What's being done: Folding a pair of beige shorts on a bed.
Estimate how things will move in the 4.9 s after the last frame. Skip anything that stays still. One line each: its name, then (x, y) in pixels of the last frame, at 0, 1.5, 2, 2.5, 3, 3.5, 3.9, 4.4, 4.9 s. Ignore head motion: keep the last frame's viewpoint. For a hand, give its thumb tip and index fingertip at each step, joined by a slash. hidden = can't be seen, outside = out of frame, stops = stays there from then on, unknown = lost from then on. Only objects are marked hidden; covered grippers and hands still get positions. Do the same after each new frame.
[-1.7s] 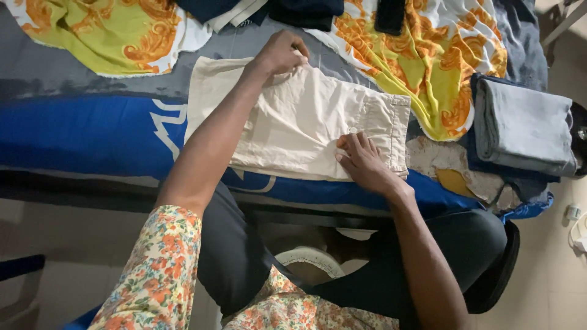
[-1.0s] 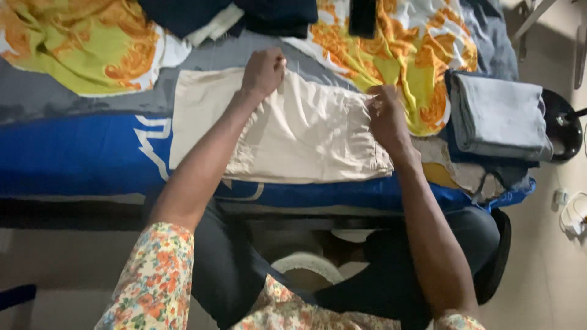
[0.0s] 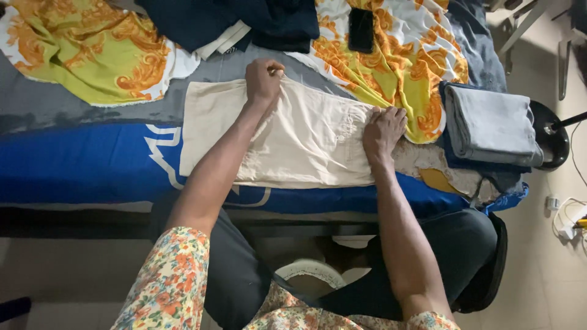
beige shorts: (286, 135) (273, 136) (280, 138) stops
left hand: (281, 69)/(282, 68) (347, 129)/(349, 108) (341, 128)/(335, 99) (341, 130)/(324, 97) (341, 137)/(349, 112) (344, 139)/(351, 119) (371, 138)/(379, 124) (372, 135)/(379, 116) (369, 133)/(376, 115)
right hand: (376, 108)/(387, 112) (359, 114)/(369, 93) (361, 121)/(385, 108) (350, 124)/(378, 110) (350, 132)/(363, 112) (350, 162)/(368, 141) (346, 161)/(364, 141) (348, 179)/(363, 155) (368, 187)/(358, 170)

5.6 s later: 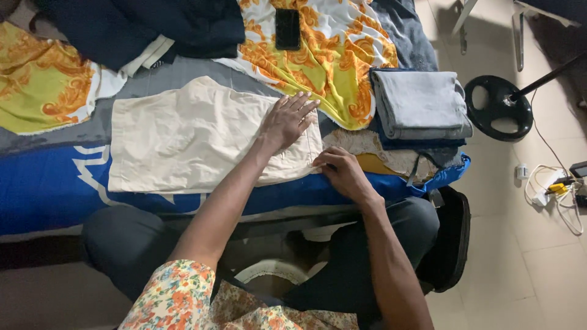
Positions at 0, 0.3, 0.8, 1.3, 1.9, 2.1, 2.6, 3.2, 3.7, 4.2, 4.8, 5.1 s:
left hand: (314, 120)/(319, 101) (313, 119)/(309, 94) (313, 119)/(309, 97) (310, 115)/(309, 98) (302, 117)/(306, 106) (301, 119)/(307, 106) (299, 117)/(306, 106) (304, 114)/(303, 109) (298, 107)/(296, 99) (297, 110)/(296, 97) (310, 113)/(306, 97) (309, 113)/(307, 101)
right hand: (319, 170)/(315, 165) (319, 173)/(315, 166) (321, 174)/(318, 166) (322, 170)/(318, 168) (324, 171)/(320, 168) (322, 173)/(320, 168) (319, 171)/(320, 165) (312, 170)/(323, 145) (313, 150)/(323, 134) stops

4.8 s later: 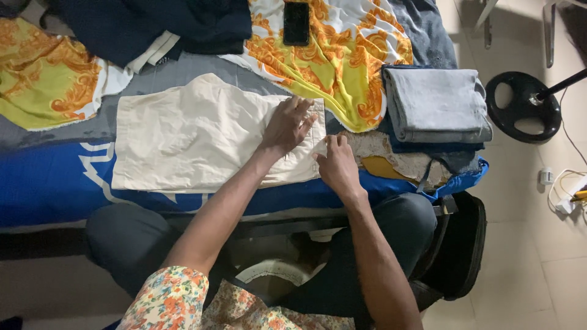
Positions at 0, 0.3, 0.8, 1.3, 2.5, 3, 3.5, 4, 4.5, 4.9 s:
beige shorts: (218, 137) (218, 137) (219, 136) (215, 135) (220, 138) (220, 138) (220, 138) (220, 138) (229, 138) (236, 143)
left hand: (315, 117)/(311, 101) (314, 117)/(312, 105) (307, 116)/(304, 108) (304, 117)/(303, 110) (276, 136)/(267, 108) (271, 139)/(262, 112) (265, 136)/(262, 112) (264, 133)/(262, 113) (210, 89)/(203, 72) (231, 78)/(213, 85)
right hand: (315, 155)/(326, 140) (315, 156)/(327, 140) (315, 156)/(326, 140) (309, 142)/(306, 124) (289, 146)/(302, 128) (289, 139)/(291, 120) (273, 129)/(277, 107) stops

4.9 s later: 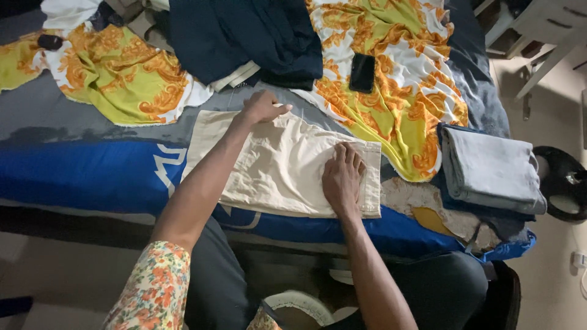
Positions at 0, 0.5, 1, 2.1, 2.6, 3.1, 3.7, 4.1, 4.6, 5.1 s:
left hand: (290, 106)/(271, 110) (288, 107)/(281, 110) (290, 104)/(281, 107) (307, 146)/(307, 125) (264, 118)/(272, 108) (251, 114)/(253, 113) (244, 109)/(242, 105) (228, 110)/(222, 103) (225, 106)/(210, 104) (288, 135)/(292, 120)
right hand: (331, 161)/(337, 145) (331, 162)/(340, 145) (328, 158)/(344, 141) (333, 152)/(347, 134) (299, 138)/(307, 120) stops

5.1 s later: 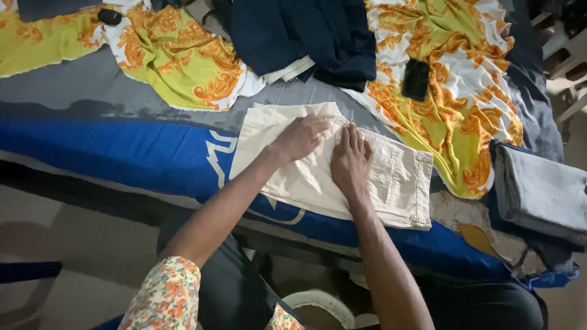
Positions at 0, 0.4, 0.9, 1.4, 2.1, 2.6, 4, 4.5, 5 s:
left hand: (322, 139)/(328, 125) (304, 126)/(303, 107) (290, 123)/(278, 101) (268, 126)/(264, 104) (253, 119)/(267, 110) (256, 118)/(269, 108) (257, 113)/(267, 106) (266, 110)/(280, 113) (265, 103)/(269, 104)
right hand: (338, 143)/(346, 127) (334, 144)/(342, 123) (314, 125)/(327, 106) stops

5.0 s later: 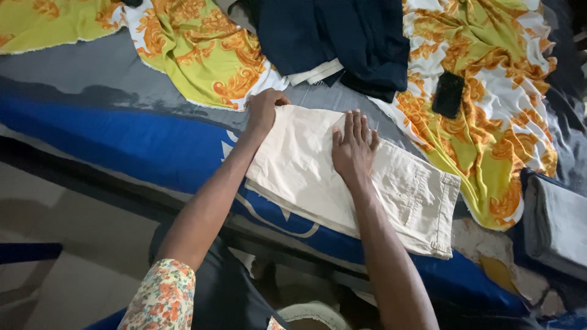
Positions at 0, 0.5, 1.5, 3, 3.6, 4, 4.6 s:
left hand: (282, 100)/(286, 103) (307, 124)/(319, 108) (310, 139)/(316, 124) (319, 160)/(326, 136) (333, 157)/(341, 140) (317, 136)/(327, 121) (335, 146)/(343, 131)
right hand: (336, 130)/(351, 112) (336, 128)/(351, 110) (266, 204)/(265, 176) (280, 194)/(273, 187) (317, 220)/(306, 216) (296, 219)/(282, 204) (315, 189)/(302, 183)

